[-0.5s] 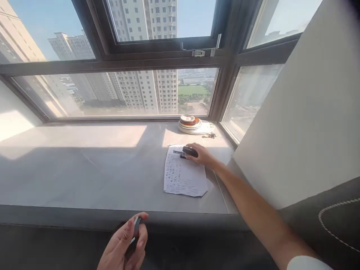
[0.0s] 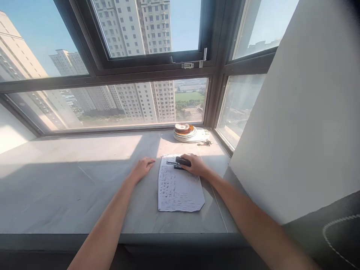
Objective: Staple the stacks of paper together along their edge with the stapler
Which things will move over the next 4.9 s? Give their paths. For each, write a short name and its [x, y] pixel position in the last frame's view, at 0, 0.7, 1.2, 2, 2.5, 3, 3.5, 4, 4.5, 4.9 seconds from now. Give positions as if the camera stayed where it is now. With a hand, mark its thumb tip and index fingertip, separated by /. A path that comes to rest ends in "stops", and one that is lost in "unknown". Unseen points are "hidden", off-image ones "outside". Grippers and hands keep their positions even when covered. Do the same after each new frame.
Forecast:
black stapler: [182, 163] [178, 167] [179, 165] [180, 165] [179, 165] [179, 165] [179, 165] [180, 165] [176, 171] [183, 159]
strip of staples: hidden hidden [153, 158] [167, 164] [167, 165] hidden hidden hidden hidden hidden
left hand: [154, 164]/[156, 163] [141, 160]/[143, 158] [153, 156]/[156, 158] [168, 164]/[169, 159] [169, 164]/[169, 163] [169, 164]/[169, 165] [170, 165]/[169, 166] [166, 167]/[167, 165] [172, 175]/[169, 169] [167, 163]/[166, 164]
right hand: [182, 166]/[181, 161] [178, 170]/[176, 165] [179, 168]/[177, 163] [179, 168]/[177, 162] [179, 168]/[177, 162] [179, 168]/[177, 162] [179, 168]/[177, 163] [179, 168]/[178, 163] [173, 176]/[172, 170] [179, 161]/[181, 156]

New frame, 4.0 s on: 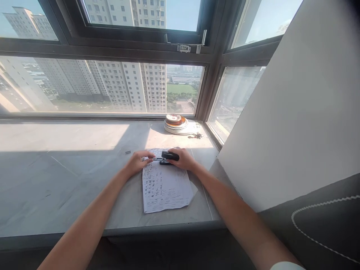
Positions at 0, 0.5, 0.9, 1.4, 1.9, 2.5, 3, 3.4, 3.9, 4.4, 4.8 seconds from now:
black stapler: [169, 157] [165, 163] [173, 151] [189, 143] [187, 143] [186, 144] [186, 144] [186, 144] [201, 140] [199, 140] [198, 141]
handwritten paper stack: [166, 184] [166, 184] [166, 184] [161, 179] [150, 184] [152, 179] [152, 179] [152, 178] [153, 173] [153, 173] [156, 180]
left hand: [155, 159]/[155, 157] [160, 167]/[158, 161] [156, 155]/[154, 155] [153, 166]/[151, 157] [147, 159]/[150, 156] [147, 157]/[149, 152] [147, 158]/[149, 151] [149, 160]/[150, 151] [142, 154]/[144, 146] [145, 155]/[147, 146] [146, 156]/[149, 153]
right hand: [168, 160]/[167, 155] [161, 168]/[160, 162] [169, 153]/[170, 148] [186, 142]/[188, 140] [185, 143]/[187, 138] [183, 143]/[186, 140] [183, 143]/[186, 139] [182, 144]/[185, 140] [198, 137]/[201, 136] [196, 137]/[199, 137] [196, 138]/[198, 138]

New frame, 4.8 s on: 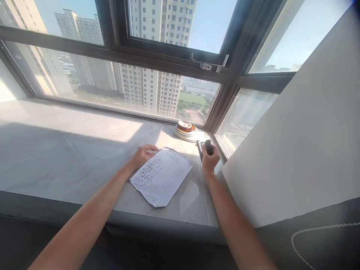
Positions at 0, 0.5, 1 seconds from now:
right hand: [204, 145]/[206, 146] [203, 145]/[205, 146] [197, 148]/[200, 146]

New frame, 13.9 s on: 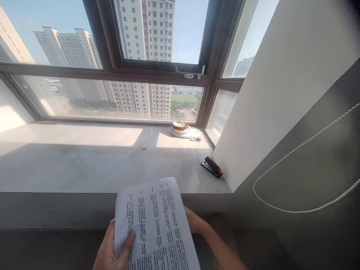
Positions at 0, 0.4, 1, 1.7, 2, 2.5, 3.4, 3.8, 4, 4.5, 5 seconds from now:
black stapler: [212, 167] [212, 167] [209, 163] [182, 149] stops
printed paper stack: [155, 229] [170, 189] [177, 185] [171, 193] [164, 184] [162, 179] [164, 179] [166, 182] [166, 182] [167, 180] [169, 181]
left hand: [132, 226]/[127, 216] [160, 174]/[158, 167] [164, 174]/[165, 166] [162, 176]/[164, 163] [169, 159]/[171, 157] [172, 159]/[177, 154] [174, 157]/[177, 151] [176, 162]/[177, 157] [177, 161]/[180, 159] [176, 157]/[177, 158] [174, 155]/[178, 155]
right hand: [166, 216]/[166, 217] [212, 194]/[208, 192] [208, 164]/[210, 159] [181, 149]/[180, 144] [181, 149]/[179, 145] [181, 148]/[179, 145] [186, 146]/[182, 143] [185, 146]/[182, 144] [184, 147]/[181, 145] stops

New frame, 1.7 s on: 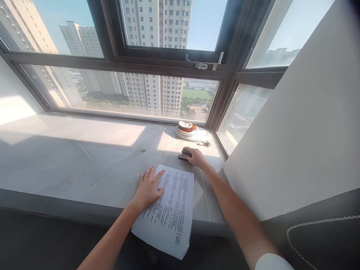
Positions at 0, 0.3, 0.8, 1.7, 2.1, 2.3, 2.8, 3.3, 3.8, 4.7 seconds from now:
printed paper stack: [166, 210] [159, 197] [158, 191] [160, 190] [161, 195] [162, 195] [164, 193] [165, 194] [168, 194] [169, 193]
left hand: [158, 186]/[163, 170] [168, 166]/[172, 164] [173, 167]/[179, 160] [175, 164]/[179, 157] [177, 171]/[178, 164] [177, 169]/[182, 167] [177, 165]/[179, 165] [175, 162]/[180, 162] [176, 162]/[179, 161] [178, 165]/[182, 163]

